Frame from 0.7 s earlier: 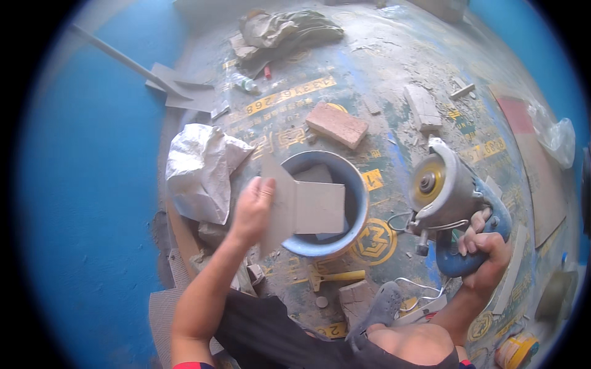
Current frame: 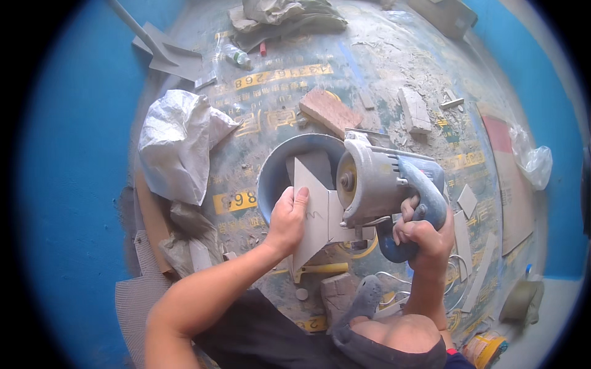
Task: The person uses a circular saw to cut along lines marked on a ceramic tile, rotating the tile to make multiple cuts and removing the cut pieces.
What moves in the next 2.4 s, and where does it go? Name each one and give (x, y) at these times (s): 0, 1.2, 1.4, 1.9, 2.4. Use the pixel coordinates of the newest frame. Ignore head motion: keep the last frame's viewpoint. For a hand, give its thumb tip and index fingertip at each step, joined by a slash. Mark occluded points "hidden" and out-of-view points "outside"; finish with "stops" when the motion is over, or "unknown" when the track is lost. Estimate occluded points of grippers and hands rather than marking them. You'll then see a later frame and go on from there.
grey ceramic tile: (312, 214) (315, 210) (313, 211) (313, 206) (312, 197)
circular saw with blue handle: (388, 192) (377, 193) (374, 198) (379, 205) (378, 213)
left hand: (304, 188)/(307, 201) (310, 188)/(307, 200) (307, 188)/(305, 200) (309, 180)/(315, 192) (307, 170)/(310, 179)
right hand: (412, 225)/(412, 200) (405, 218)/(398, 194) (401, 218)/(397, 196) (414, 234)/(404, 203) (411, 243)/(401, 205)

